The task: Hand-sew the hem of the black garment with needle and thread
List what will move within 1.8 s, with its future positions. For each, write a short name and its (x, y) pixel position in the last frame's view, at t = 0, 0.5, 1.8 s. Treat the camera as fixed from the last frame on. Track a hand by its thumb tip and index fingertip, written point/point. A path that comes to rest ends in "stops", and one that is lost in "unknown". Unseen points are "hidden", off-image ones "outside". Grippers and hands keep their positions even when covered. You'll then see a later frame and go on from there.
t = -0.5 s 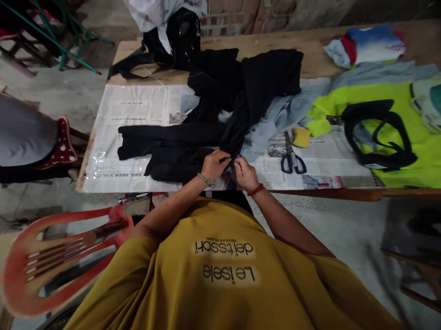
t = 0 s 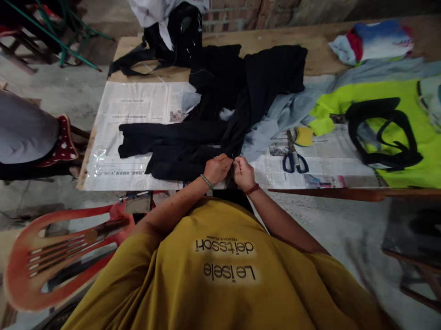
sewing needle with thread: (234, 161) (229, 164) (222, 151)
left hand: (229, 161)/(230, 164) (225, 161)/(228, 161) (221, 157)/(223, 156)
right hand: (233, 162)/(231, 162) (229, 163)/(227, 167) (220, 149)/(223, 150)

